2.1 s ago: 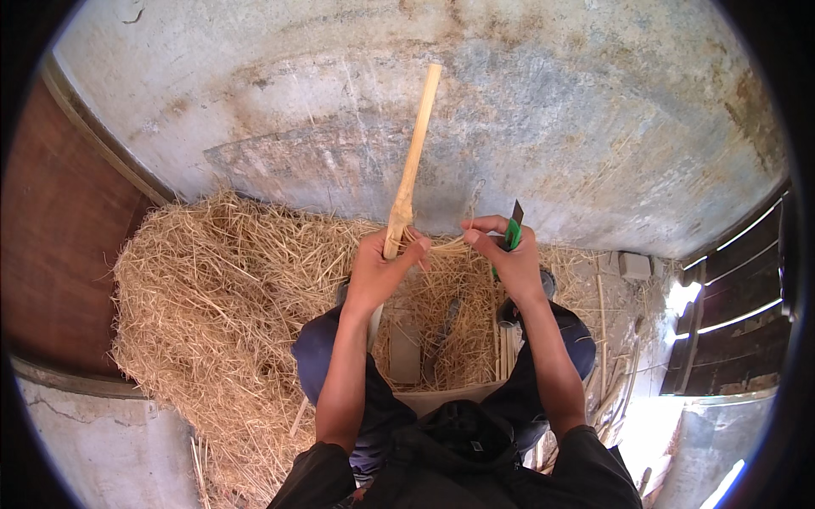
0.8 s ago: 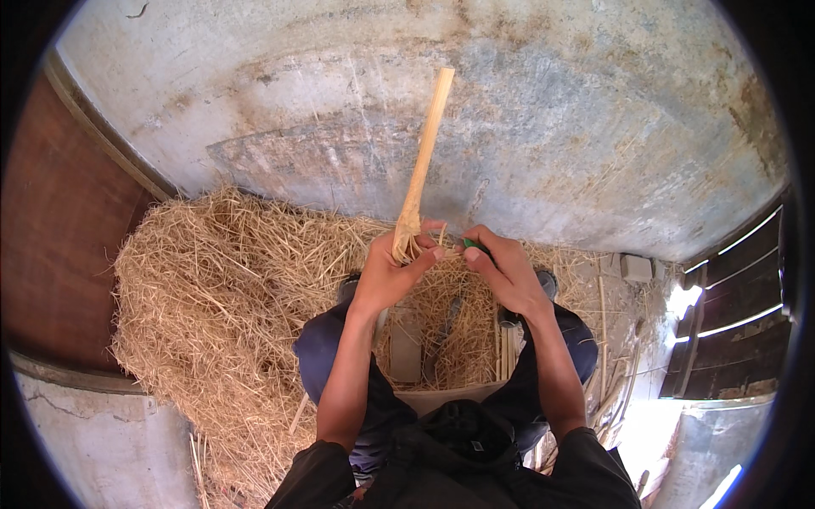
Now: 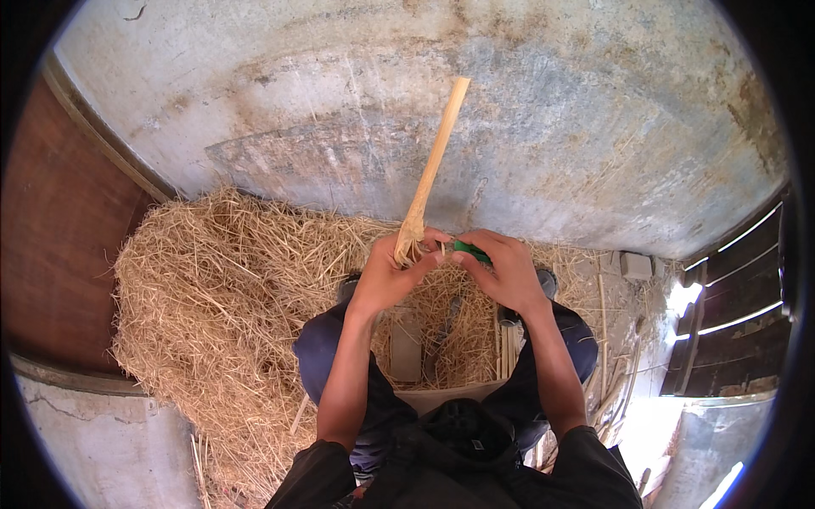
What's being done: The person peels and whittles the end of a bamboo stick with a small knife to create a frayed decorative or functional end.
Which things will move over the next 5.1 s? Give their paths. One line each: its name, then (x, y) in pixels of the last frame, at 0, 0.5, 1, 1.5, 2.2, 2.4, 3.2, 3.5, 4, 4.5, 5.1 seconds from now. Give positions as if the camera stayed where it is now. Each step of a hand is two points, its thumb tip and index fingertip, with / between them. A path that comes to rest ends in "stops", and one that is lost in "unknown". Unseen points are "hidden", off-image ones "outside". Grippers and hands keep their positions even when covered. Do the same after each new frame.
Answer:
bamboo stick with frayed shavings: (409, 235) (408, 233) (393, 226) (376, 228) (397, 226) (386, 226) (344, 224) (314, 233) (567, 222) (599, 300) (622, 257)
green utility knife: (467, 249) (465, 247) (459, 248) (534, 215) (487, 241) (461, 257) (437, 281) (442, 283) (633, 333) (629, 377) (646, 349)
left hand: (442, 257)/(445, 241) (443, 249)/(440, 240) (433, 246)/(417, 219) (418, 242)/(403, 218) (429, 260)/(412, 203) (413, 255)/(404, 197) (305, 261)/(359, 190) (259, 265)/(339, 195) (266, 220)/(334, 187) (284, 208)/(341, 196) (291, 205)/(343, 202)
right hand: (457, 256)/(460, 242) (457, 254)/(461, 239) (450, 253)/(456, 237) (520, 207)/(525, 201) (455, 248)/(457, 224) (431, 262)/(429, 248) (410, 296)/(405, 292) (411, 298)/(401, 302) (599, 334)/(590, 313) (609, 367)/(616, 349) (627, 341)/(635, 324)

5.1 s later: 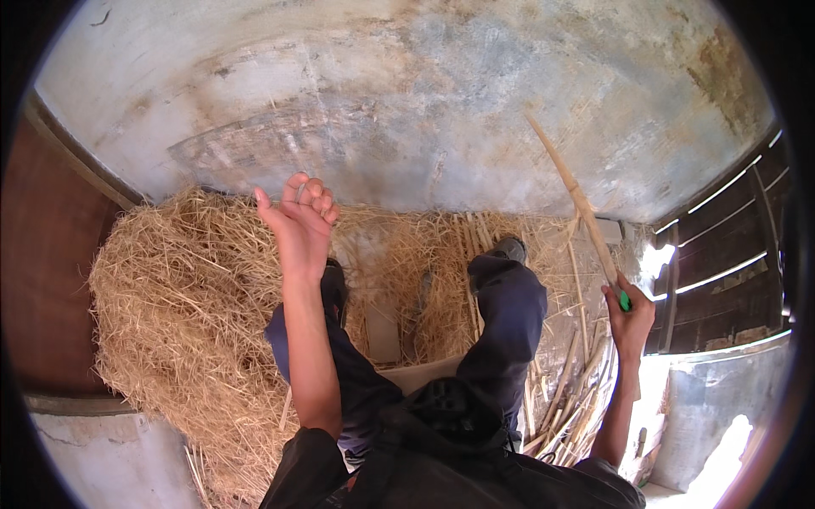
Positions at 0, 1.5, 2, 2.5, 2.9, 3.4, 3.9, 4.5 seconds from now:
bamboo stick with frayed shavings: (586, 211) (498, 274) (593, 217) (582, 267) (597, 205) (499, 200) (493, 188) (372, 201)
green utility knife: (623, 299) (602, 324) (623, 299) (628, 326) (626, 317) (579, 353) (561, 336) (507, 339)
left hand: (252, 187)/(302, 179) (260, 186)/(309, 184) (270, 182)/(319, 184) (274, 180)/(324, 184) (360, 233)/(380, 236) (526, 355)/(548, 326) (442, 279)/(439, 259) (432, 282)/(432, 260)
right hand: (602, 292)/(608, 276) (587, 314)/(588, 294) (607, 299)/(616, 283) (604, 320)/(608, 299) (610, 302)/(598, 294) (559, 347)/(524, 342) (540, 325)/(509, 321) (479, 340)/(458, 332)

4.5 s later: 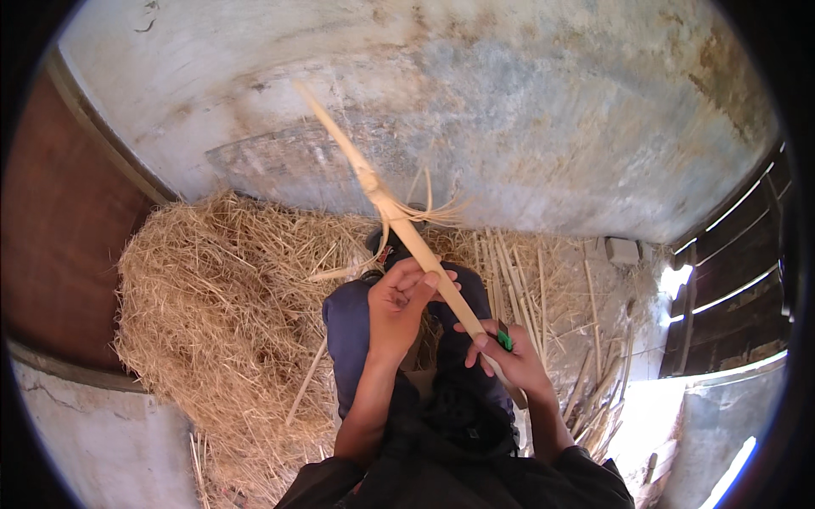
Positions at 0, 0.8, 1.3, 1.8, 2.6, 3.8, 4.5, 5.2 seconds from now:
bamboo stick with frayed shavings: (385, 204) (331, 191) (320, 135) (469, 139) (496, 205) (501, 210) stops
green utility knife: (503, 338) (504, 347) (522, 302) (533, 296) (488, 291) (474, 308) stops
left hand: (432, 276)/(435, 259) (424, 283)/(411, 240) (399, 249)/(389, 207) (429, 263)/(427, 232) (444, 316)/(443, 281) (441, 326)/(439, 289) (441, 331)/(437, 297) (440, 333)/(435, 299)
right hand: (475, 336)/(458, 329) (473, 345)/(464, 336) (517, 304)/(507, 296) (525, 299)/(520, 281) (471, 303)/(481, 274) (464, 322)/(471, 290) (468, 319)/(475, 289) (470, 313)/(479, 284)

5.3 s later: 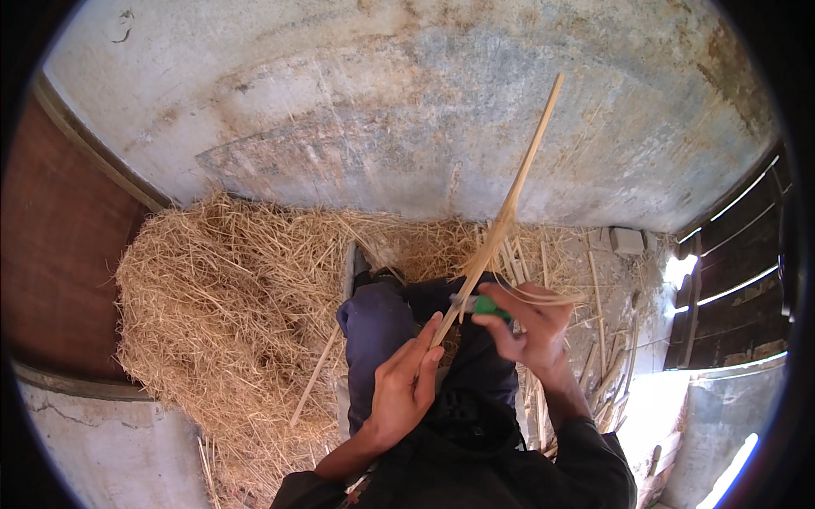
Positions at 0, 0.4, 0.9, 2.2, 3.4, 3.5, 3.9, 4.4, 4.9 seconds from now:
bamboo stick with frayed shavings: (500, 225) (491, 242) (487, 240) (487, 240) (511, 259) (499, 246) (468, 230) (462, 224) (480, 235)
green utility knife: (485, 305) (503, 277) (499, 278) (494, 283) (551, 281) (537, 285) (587, 271) (510, 310) (492, 288)
left hand: (438, 349)/(434, 313) (433, 354)/(431, 325) (429, 354)/(429, 323) (426, 345)/(417, 313) (427, 358)/(429, 329) (422, 349)/(423, 322) (411, 338)/(427, 318) (416, 328)/(428, 308) (424, 339)/(429, 317)
right hand: (474, 316)/(484, 286) (491, 287)/(504, 263) (484, 287)/(495, 266) (488, 281)/(493, 269) (520, 303)/(537, 299) (507, 292)/(522, 286) (558, 251)/(553, 242) (485, 286)/(504, 263) (486, 278)/(486, 260)

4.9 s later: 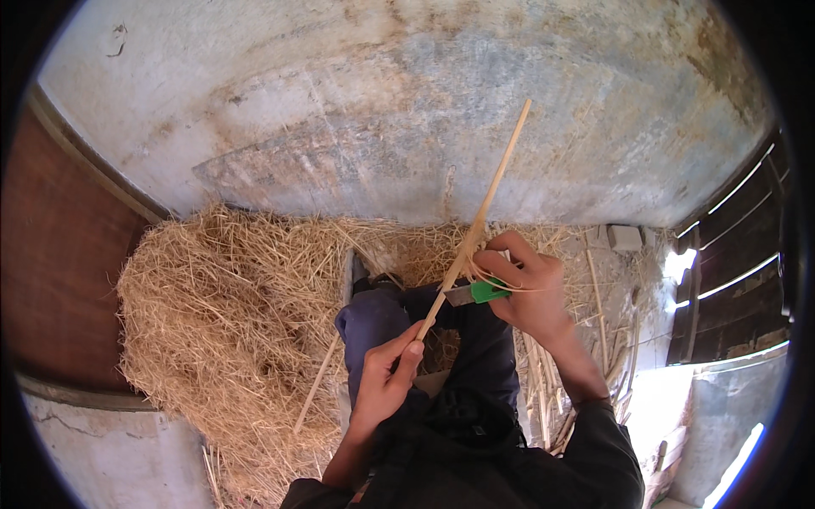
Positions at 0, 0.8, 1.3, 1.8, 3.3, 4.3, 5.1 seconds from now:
bamboo stick with frayed shavings: (472, 239) (480, 242) (475, 240) (476, 238) (465, 241) (447, 235) (459, 249)
green utility knife: (485, 291) (513, 274) (507, 283) (507, 278) (474, 281) (456, 271) (477, 282)
left hand: (420, 344)/(425, 321) (418, 346)/(433, 326) (419, 343)/(430, 323) (418, 345)/(433, 328) (411, 336)/(433, 341) (406, 330)/(418, 329) (399, 340)/(423, 350)
right hand: (479, 281)/(478, 263) (497, 276)/(496, 262) (482, 269)/(487, 253) (494, 265)/(496, 251) (479, 281)/(475, 260) (444, 277)/(455, 249) (485, 278)/(470, 268)

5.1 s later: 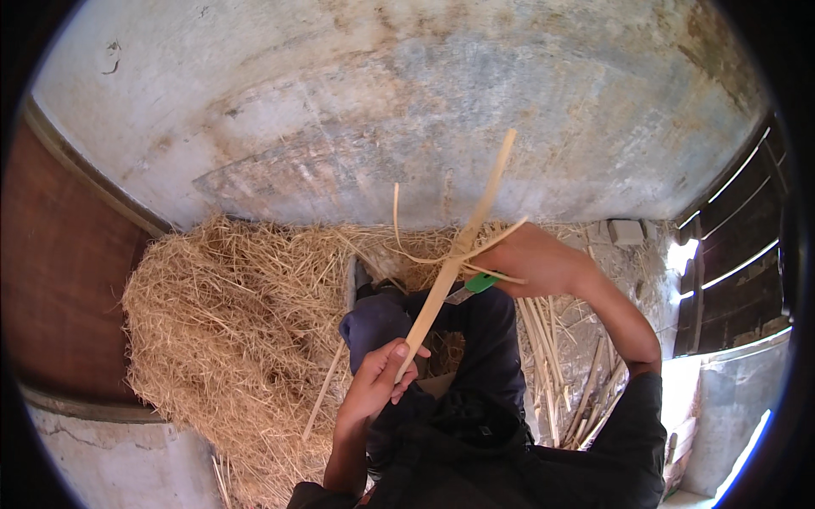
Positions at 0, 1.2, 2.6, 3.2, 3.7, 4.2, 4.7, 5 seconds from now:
bamboo stick with frayed shavings: (458, 252) (471, 272) (467, 258) (466, 269) (469, 261) (478, 260) (479, 260) (488, 260)
green utility knife: (478, 284) (493, 305) (485, 271) (478, 265) (497, 308) (512, 287) (503, 305) (509, 309)
left hand: (402, 344)/(426, 353) (400, 359)/(417, 380) (418, 338)/(418, 368) (422, 341)/(418, 372) unknown
right hand: (485, 280)/(470, 271) (491, 302)/(489, 298) (442, 292)/(459, 225) (458, 282)/(461, 250) (462, 283)/(469, 269) (466, 269)/(480, 263) (468, 270)/(483, 262) (475, 268)/(489, 265)

